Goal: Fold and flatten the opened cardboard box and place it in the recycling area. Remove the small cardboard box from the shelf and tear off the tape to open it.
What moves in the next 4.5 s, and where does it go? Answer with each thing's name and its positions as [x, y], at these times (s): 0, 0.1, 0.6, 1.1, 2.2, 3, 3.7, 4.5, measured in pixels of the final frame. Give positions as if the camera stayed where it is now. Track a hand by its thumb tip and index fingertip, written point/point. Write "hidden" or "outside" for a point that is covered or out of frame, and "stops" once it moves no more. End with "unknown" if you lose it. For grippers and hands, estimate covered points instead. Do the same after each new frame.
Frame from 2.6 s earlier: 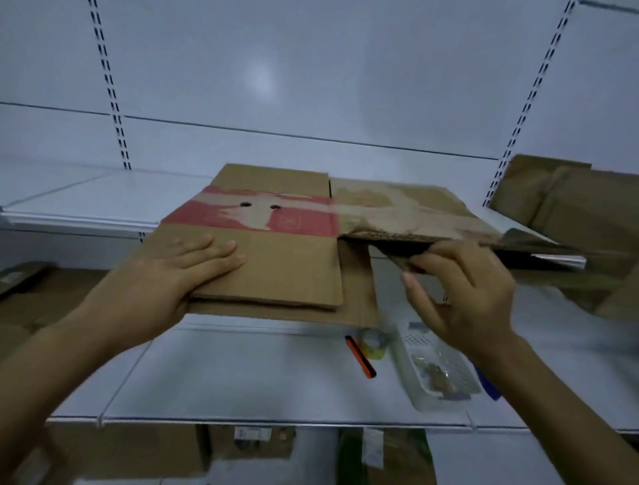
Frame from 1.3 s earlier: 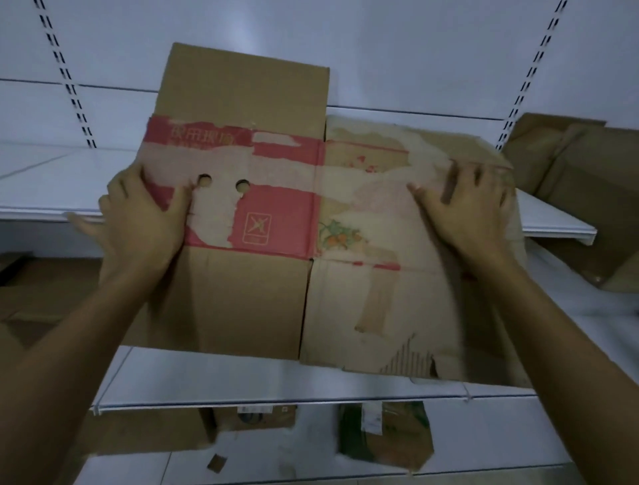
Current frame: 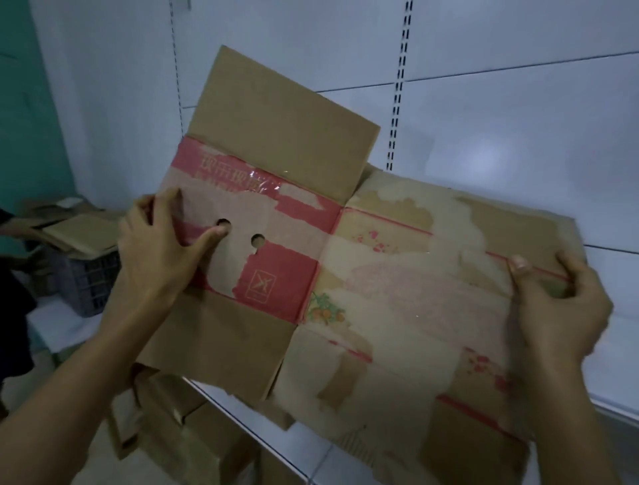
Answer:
large flattened cardboard box with red print: [329, 285] [295, 269] [224, 234] [237, 193] [190, 226] [152, 230] [149, 227] [219, 219]
left hand: [225, 224]/[176, 190] [184, 206]/[135, 171] [121, 163]/[87, 136] [187, 162]/[182, 150] [147, 202]/[156, 208] [142, 230]/[152, 227] [144, 218]/[155, 220] [243, 400]/[259, 384]
right hand: [520, 255]/[567, 246] [453, 241]/[499, 234] [316, 198]/[343, 194] [309, 173]/[315, 167] [251, 209]/[254, 204] [222, 214]/[230, 216] [171, 223]/[190, 219] [225, 459]/[226, 455]

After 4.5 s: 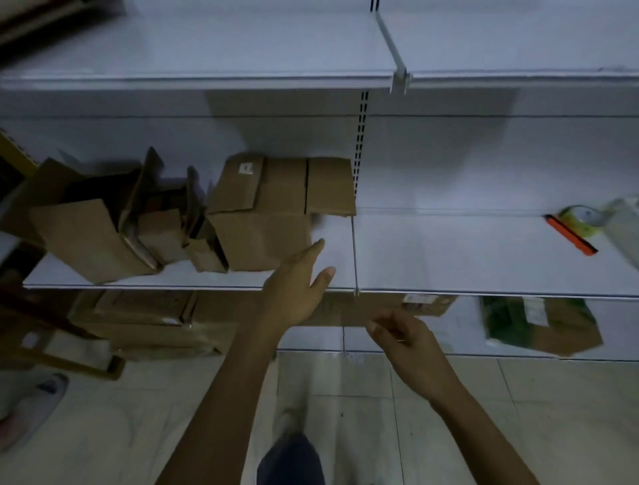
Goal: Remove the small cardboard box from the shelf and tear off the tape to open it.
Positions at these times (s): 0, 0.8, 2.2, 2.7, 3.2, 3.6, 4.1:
small brown cardboard box with white label: [277, 210] [292, 205] [577, 278] outside hidden outside outside
left hand: [333, 268]/[322, 244] [270, 207]/[254, 201] [518, 309]/[494, 321] outside unknown
right hand: [367, 325]/[364, 321] [299, 193]/[298, 193] outside unknown

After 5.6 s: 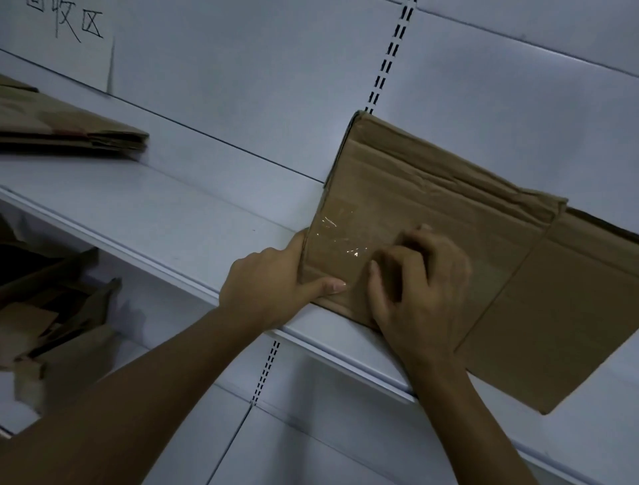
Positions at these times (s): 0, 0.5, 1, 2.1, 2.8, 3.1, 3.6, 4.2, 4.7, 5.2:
small brown cardboard box with white label: [449, 250] [445, 247] [455, 252] [386, 226] [380, 233] [400, 254] [426, 269] [424, 257] [403, 170] [459, 240]
strip of clear packing tape: [339, 235] [339, 235] [348, 233] [299, 174] [288, 216] [388, 264] [396, 287] [466, 265] stops
left hand: [342, 280]/[308, 224] [343, 281]/[312, 223] [350, 292]/[327, 230] [307, 195]/[318, 191] [263, 179]/[273, 187] [360, 218]/[366, 230] [355, 297]/[385, 244] [486, 128]/[491, 144] [467, 109]/[506, 98] [396, 228]/[390, 164]
right hand: [380, 255]/[390, 256] [372, 257]/[373, 246] [378, 255]/[377, 258] [313, 124]/[390, 106] [432, 190]/[489, 158] [501, 231]/[638, 166] [516, 207]/[588, 171] [439, 242]/outside [358, 279]/[360, 262] [444, 245]/[507, 219]

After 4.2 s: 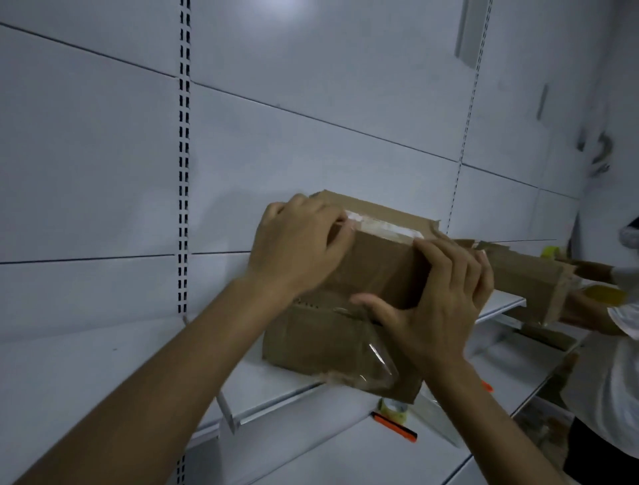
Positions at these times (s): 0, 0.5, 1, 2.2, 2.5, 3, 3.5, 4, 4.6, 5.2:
small brown cardboard box with white label: [349, 295] [300, 243] [344, 270] [351, 272] [342, 261] [336, 261] [340, 264] [354, 272] [342, 281] [334, 276]
strip of clear packing tape: [367, 355] [367, 355] [367, 355] [367, 355] [367, 355] [367, 355] [326, 286] [326, 304] [319, 401] [310, 379]
left hand: [351, 216]/[343, 215] [322, 197]/[333, 183] [302, 279]/[274, 236] [310, 294]/[281, 243] [303, 281]/[270, 235] [301, 282]/[266, 238] [302, 286]/[267, 242] [302, 292]/[275, 244] [302, 287]/[269, 243] [291, 288]/[275, 253]
right hand: [357, 285]/[419, 241] [307, 329]/[308, 318] [334, 275]/[354, 245] [347, 288]/[354, 294] [329, 348]/[335, 346] [335, 313]/[335, 316] [343, 274]/[350, 258] [333, 315]/[336, 311] outside/[313, 448] [366, 375]/[368, 322]

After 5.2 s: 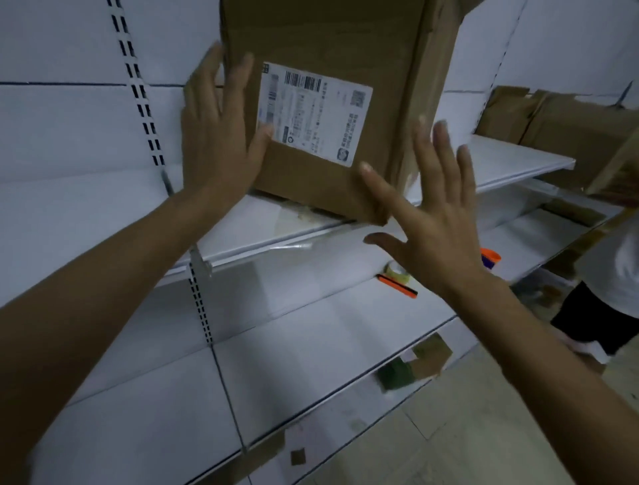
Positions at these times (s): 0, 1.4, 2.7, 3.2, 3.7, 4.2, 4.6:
small brown cardboard box with white label: [329, 100] [373, 127] [385, 122] [385, 107] [393, 105] [384, 107] [332, 123]
strip of clear packing tape: [298, 228] [298, 228] [424, 148] [417, 211] [405, 224] [390, 222] [357, 199]
left hand: [270, 116]/[244, 64] outside [471, 143]/[461, 150] [488, 187]/[473, 195] [494, 206]/[477, 216] [498, 207]/[471, 222] [420, 126]/[426, 159]
right hand: [365, 226]/[371, 159] outside [482, 86]/[500, 34] [487, 77]/[506, 28] [495, 82]/[513, 40] [488, 83]/[509, 40] [465, 100]/[443, 102]

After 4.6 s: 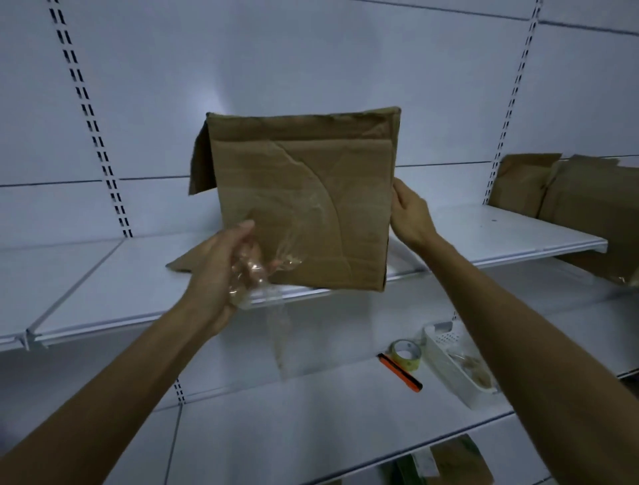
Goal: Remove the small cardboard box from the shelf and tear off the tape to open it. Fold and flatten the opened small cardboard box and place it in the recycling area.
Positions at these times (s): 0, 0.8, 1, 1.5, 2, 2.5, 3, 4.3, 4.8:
small brown cardboard box with white label: [300, 200] [355, 185] [330, 240] stops
strip of clear packing tape: [258, 280] [170, 331] [220, 376] outside outside [438, 416] [523, 358] [481, 368] [552, 324]
left hand: [255, 220]/[250, 253] [161, 260]/[144, 298] [187, 301]/[191, 338] [231, 445]/[273, 460] [244, 455]/[281, 468] [436, 386]/[442, 393] [489, 343]/[487, 350] [489, 373]/[488, 367] [485, 345]/[452, 327]
right hand: [385, 184]/[377, 184] [375, 203]/[417, 186] [286, 308]/[283, 291] outside/[261, 464] [296, 478]/[294, 462] [419, 423]/[417, 394] [537, 349]/[543, 332] [481, 364]/[477, 369] [519, 359]/[489, 324]

